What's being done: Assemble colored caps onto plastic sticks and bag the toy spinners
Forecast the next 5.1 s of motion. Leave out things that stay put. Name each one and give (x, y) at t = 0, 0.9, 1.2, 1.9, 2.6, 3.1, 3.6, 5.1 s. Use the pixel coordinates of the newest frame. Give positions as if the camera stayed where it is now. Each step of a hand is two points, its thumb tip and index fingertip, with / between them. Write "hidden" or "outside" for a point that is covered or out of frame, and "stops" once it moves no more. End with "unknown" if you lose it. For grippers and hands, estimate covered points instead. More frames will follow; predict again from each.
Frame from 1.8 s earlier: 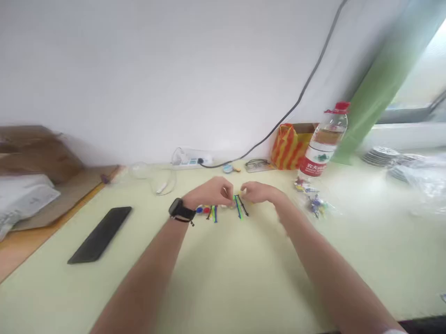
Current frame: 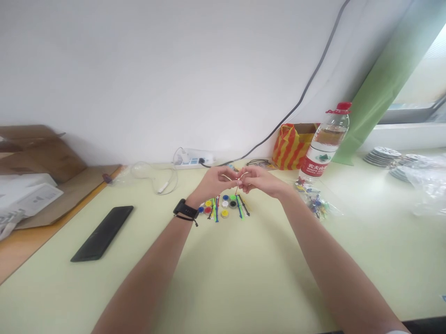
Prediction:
red plastic stick: (237, 186) (251, 200) (251, 201) (252, 202) (251, 203) (246, 207) (241, 209) (240, 205)
red round cap: (238, 182) (238, 206) (238, 214) (233, 215) stops
left hand: (243, 184)/(238, 180) (240, 219)/(239, 217) (235, 219)/(240, 217) (230, 216)/(240, 195) (234, 214)/(239, 192) (229, 209)/(232, 193) (209, 194)/(201, 197) (229, 207)/(229, 191)
right hand: (239, 184)/(239, 181) (248, 199)/(248, 195) (249, 198)/(247, 196) (247, 200)/(246, 198) (247, 201)/(245, 199) (241, 205)/(241, 202) (238, 207)/(238, 205) (268, 193)/(268, 185)

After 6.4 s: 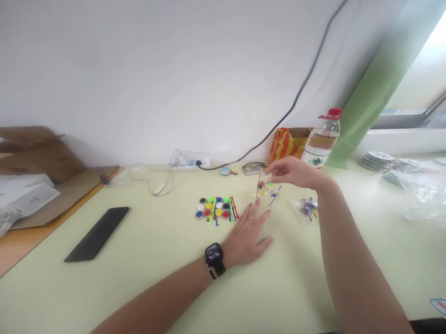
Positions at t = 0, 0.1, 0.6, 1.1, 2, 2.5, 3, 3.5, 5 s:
small clear plastic bag: (268, 184) (268, 183) (275, 159) (217, 152) stops
white plastic stick: hidden hidden hidden (264, 212) (255, 167) (245, 175) (241, 176) (246, 183) (252, 197)
white round cap: hidden hidden hidden (262, 215) (251, 174) (245, 181) (246, 182) (243, 188) hidden
left hand: (271, 242)/(272, 214) (271, 242)/(272, 218) (271, 242)/(271, 224) (268, 238)/(272, 228) (252, 168)/(250, 173) (248, 181)/(244, 184) (250, 177)/(245, 179) (248, 187)/(246, 187) (241, 195)/(240, 192)
right hand: (268, 183)/(267, 179) (268, 181)/(274, 180) (286, 156)/(286, 155) (249, 170)/(243, 163) (250, 176)/(245, 172) (248, 182)/(247, 183) (245, 179)/(245, 179) (244, 190)/(246, 188) (277, 206)/(272, 204)

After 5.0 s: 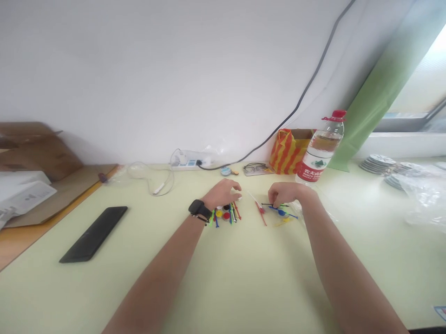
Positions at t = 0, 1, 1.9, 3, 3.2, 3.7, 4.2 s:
black plastic stick: (270, 205) (258, 184) (264, 197) stops
black round cap: (275, 205) (258, 184) (251, 199) stops
red plastic stick: (261, 213) (261, 213) (261, 213) (256, 178) (251, 179) (253, 182) (261, 202)
red round cap: (262, 211) (262, 211) (262, 211) (253, 175) (249, 173) (245, 181) (247, 213)
left hand: (242, 196)/(241, 193) (256, 191)/(255, 177) (255, 204)/(256, 203) (256, 180)/(255, 175) (252, 178)/(250, 175) (252, 190)/(248, 190) (248, 218)/(252, 209)
right hand: (278, 208)/(273, 206) (256, 185)/(259, 183) (263, 198)/(263, 193) (255, 181)/(256, 179) (251, 174)/(250, 177) (254, 184)/(249, 185) (276, 211)/(274, 206)

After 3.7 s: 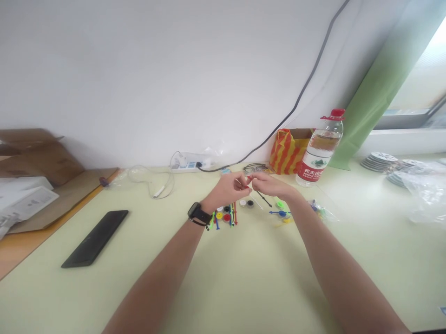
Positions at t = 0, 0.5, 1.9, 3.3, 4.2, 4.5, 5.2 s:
red plastic stick: (253, 183) (263, 202) stops
red round cap: (245, 183) (247, 215) (243, 210) hidden hidden (243, 208) hidden
blue plastic stick: (281, 213) (281, 213) (253, 179) (263, 205) stops
blue round cap: (282, 213) (282, 213) (253, 180) (259, 220) (254, 212) stops
green plastic stick: (281, 205) (281, 205) (281, 205) (281, 205) (283, 197) (263, 201) (255, 194)
green round cap: (281, 205) (281, 205) (281, 205) (281, 205) (282, 201) (262, 200) hidden
left hand: (252, 191)/(248, 191) (249, 219)/(252, 210) (254, 179)/(251, 178) (261, 228)/(262, 224) (256, 212)/(256, 200) (245, 211)/(242, 203) (249, 213)/(249, 201)
right hand: (254, 185)/(249, 187) (276, 212)/(274, 206) (253, 175)/(257, 178) (266, 201)/(264, 197) (286, 203)/(282, 198) (265, 207)/(264, 203) (254, 198)/(252, 195)

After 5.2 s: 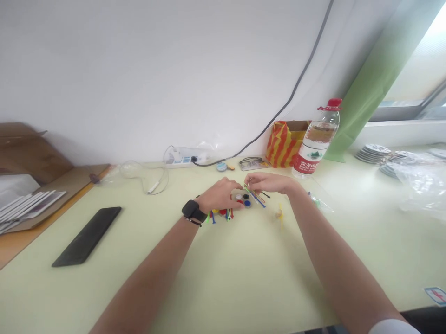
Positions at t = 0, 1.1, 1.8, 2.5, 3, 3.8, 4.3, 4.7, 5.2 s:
green plastic stick: (249, 187) (249, 179) (252, 194) (252, 194) (252, 194) (252, 194) (253, 194) stops
green round cap: hidden (247, 178) (242, 217) (240, 212) stops
yellow plastic stick: (281, 217) (281, 217) (280, 219) (263, 201) (258, 196) (246, 214) (254, 195) (255, 191) (255, 190)
yellow round cap: (280, 214) (280, 214) (273, 207) (266, 201) (259, 196) (244, 210) (247, 222) (245, 234) hidden
left hand: (244, 207)/(245, 195) (253, 181)/(255, 176) (247, 223)/(245, 224) (241, 219)/(245, 211) (243, 217)/(246, 204) (243, 217)/(248, 211) (247, 226)/(246, 229) (255, 236)/(253, 236) (252, 239)/(259, 235)
right hand: (250, 192)/(248, 189) (250, 180)/(251, 178) (277, 212)/(270, 212) (267, 197)/(264, 200) (259, 190)/(262, 201) (244, 210)/(246, 210) (257, 202)/(252, 200) (262, 194)/(257, 186) (258, 201)/(256, 196)

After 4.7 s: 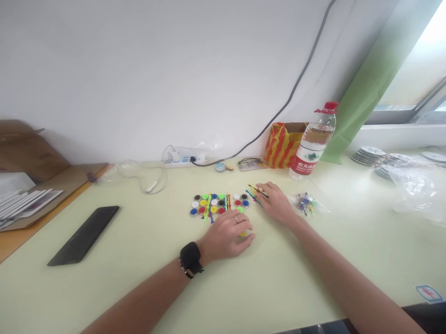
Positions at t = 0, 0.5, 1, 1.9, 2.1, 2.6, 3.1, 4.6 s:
black plastic stick: (259, 191) (256, 190) (260, 199) (257, 206) (257, 206) (254, 204) (253, 207) hidden
blue plastic stick: (252, 195) (254, 196) (255, 198) (257, 210) (257, 210) (255, 212) (254, 214) hidden
green plastic stick: (252, 194) (255, 195) (255, 197) (255, 206) (255, 206) hidden hidden hidden
yellow plastic stick: (254, 191) (254, 190) (255, 194) (253, 201) (254, 201) (251, 200) hidden hidden
yellow round cap: (243, 234) hidden hidden (248, 210) (249, 211) (249, 211) (248, 211) hidden
left hand: (253, 235)/(250, 235) (249, 238)/(257, 235) (249, 231)/(254, 224) (247, 231)/(253, 216) (251, 235)/(257, 220) (249, 234)/(256, 220) (245, 223)/(249, 210) (212, 195)/(216, 190)
right hand: (260, 194)/(255, 187) (256, 201)/(254, 197) (261, 203)/(258, 206) (259, 202)/(257, 204) (259, 202)/(253, 202) (254, 207)/(251, 205) (255, 204)/(250, 203) (240, 212)/(235, 195)

